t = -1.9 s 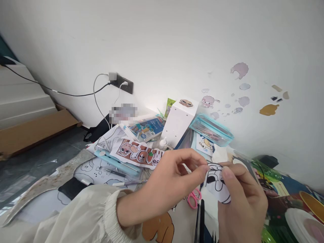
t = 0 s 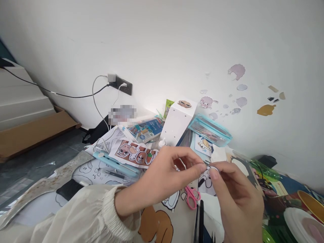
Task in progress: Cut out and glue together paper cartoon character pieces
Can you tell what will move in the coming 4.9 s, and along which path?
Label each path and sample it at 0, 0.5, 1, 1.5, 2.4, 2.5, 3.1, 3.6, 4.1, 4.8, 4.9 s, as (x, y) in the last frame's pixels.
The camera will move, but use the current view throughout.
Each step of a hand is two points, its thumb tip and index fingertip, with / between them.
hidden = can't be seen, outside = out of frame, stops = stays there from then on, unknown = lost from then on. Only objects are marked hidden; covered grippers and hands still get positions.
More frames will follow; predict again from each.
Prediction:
black-and-white paper cartoon character cutout: (209, 178) (207, 175) (208, 175) (214, 175) (216, 183) (217, 183) (220, 182) (221, 180) (224, 179) (217, 181) (217, 181)
left hand: (208, 169)/(206, 175) (205, 166)/(204, 174) (208, 168)/(207, 176) (201, 152)/(205, 170) (208, 177)/(209, 176) (209, 179)/(210, 176) (211, 178)/(213, 177) (212, 171)/(212, 172) (211, 172)/(213, 173) (207, 176)/(204, 178) (207, 178)/(204, 177)
right hand: (211, 169)/(210, 173) (211, 171)/(213, 172) (212, 169)/(216, 172) (213, 169)/(211, 171) (214, 173)/(212, 183) (216, 174)/(215, 185) (218, 173)/(215, 178) (220, 172)/(219, 175) (223, 172)/(220, 180) (214, 173)/(212, 181) (213, 173)/(212, 181)

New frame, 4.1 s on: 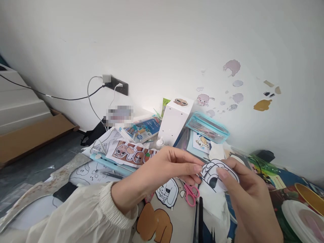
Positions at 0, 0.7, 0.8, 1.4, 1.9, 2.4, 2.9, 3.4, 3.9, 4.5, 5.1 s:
black-and-white paper cartoon character cutout: (219, 175) (212, 178) (212, 178) (215, 176) (216, 175) (214, 174) (216, 176) (212, 170) (211, 166) stops
left hand: (206, 169)/(208, 169) (203, 173)/(199, 175) (202, 175)/(199, 174) (206, 174)/(200, 171) (207, 173)/(200, 176) (201, 166)/(199, 180) (206, 171)/(198, 183) (200, 166)/(197, 179) (199, 168)/(194, 176) (202, 162)/(200, 178) (200, 162)/(198, 176)
right hand: (218, 169)/(216, 176) (209, 170)/(208, 178) (209, 170)/(208, 178) (214, 165)/(210, 174) (214, 165)/(210, 172) (214, 168)/(212, 175) (212, 167)/(211, 177) (209, 165)/(206, 171) (206, 167)/(202, 171) (209, 166)/(206, 173) (208, 165)/(205, 172)

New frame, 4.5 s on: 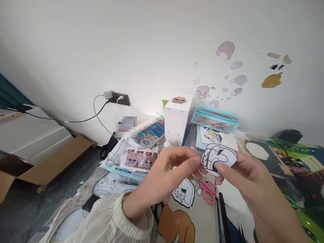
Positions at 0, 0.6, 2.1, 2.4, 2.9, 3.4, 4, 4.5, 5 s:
black-and-white paper cartoon character cutout: (218, 159) (217, 158) (204, 149) (207, 151) (204, 148) (206, 149) (213, 148) (212, 149) (209, 151)
left hand: (204, 158)/(206, 175) (203, 159)/(204, 173) (202, 156)/(194, 163) (203, 157)/(196, 165) (204, 156)/(198, 163) (206, 156)/(197, 165) (210, 166)/(210, 174) (207, 163)/(203, 172) (210, 166)/(206, 175)
right hand: (214, 161)/(213, 169) (213, 160)/(212, 168) (214, 152)/(216, 163) (216, 154)/(218, 165) (216, 158)/(212, 157) (213, 155)/(217, 153) (218, 154)/(212, 164) (215, 158)/(212, 169) (213, 157)/(209, 167)

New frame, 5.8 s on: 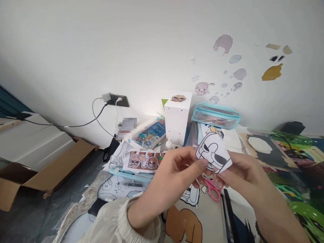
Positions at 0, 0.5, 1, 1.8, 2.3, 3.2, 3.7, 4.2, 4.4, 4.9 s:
black-and-white paper cartoon character cutout: (214, 153) (215, 154) (214, 152) (211, 149) (215, 151) (212, 149) (222, 170) (223, 170) (223, 170) (222, 162)
left hand: (210, 161)/(211, 174) (209, 160)/(208, 174) (211, 161)/(207, 174) (208, 158)/(202, 161) (208, 160)/(204, 162) (208, 159)/(203, 162) (217, 177)/(214, 177) (217, 183)/(215, 181) (219, 181)/(216, 180) (219, 176)/(214, 174)
right hand: (213, 168)/(209, 176) (215, 167)/(214, 177) (222, 158)/(229, 169) (219, 156)/(225, 166) (220, 154)/(228, 170) (217, 154)/(224, 167) (218, 157)/(217, 156) (213, 157)/(217, 164) (213, 156)/(216, 163) (214, 156)/(214, 143)

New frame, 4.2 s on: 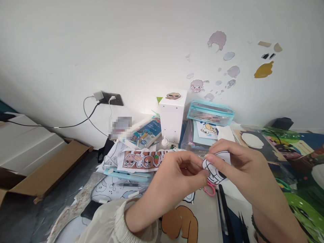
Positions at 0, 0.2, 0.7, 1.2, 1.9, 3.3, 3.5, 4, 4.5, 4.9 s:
black-and-white paper cartoon character cutout: (216, 167) (216, 167) (216, 159) (210, 152) (209, 152) (212, 161) (212, 166) (212, 163) (208, 155) (208, 155)
left hand: (211, 180)/(208, 178) (213, 178)/(209, 177) (213, 173)/(208, 171) (207, 160)/(202, 165) (206, 160)/(202, 164) (207, 155)/(203, 167) (208, 156)/(207, 166) (211, 161)/(211, 157) (212, 164)/(205, 156) (211, 163)/(205, 156)
right hand: (207, 154)/(211, 161) (207, 154)/(210, 160) (207, 154)/(208, 140) (215, 155)/(228, 169) (211, 156)/(226, 167) (209, 167)/(208, 181) (207, 175)/(212, 188) (210, 170)/(210, 181) (216, 159)/(227, 177) (218, 162)/(226, 174)

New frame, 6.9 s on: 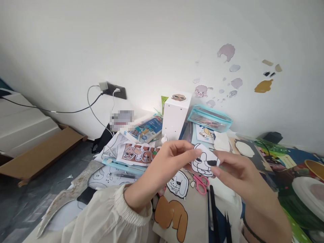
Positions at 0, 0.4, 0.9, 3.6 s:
black-and-white paper cartoon character cutout: (205, 160) (207, 173) (199, 208) (201, 207)
left hand: (206, 152)/(201, 163) (211, 165)/(204, 177) (191, 226)/(196, 222) (173, 192)/(180, 187)
right hand: (209, 166)/(221, 180) (214, 180)/(220, 188) (201, 213)/(205, 223) (240, 227)/(231, 218)

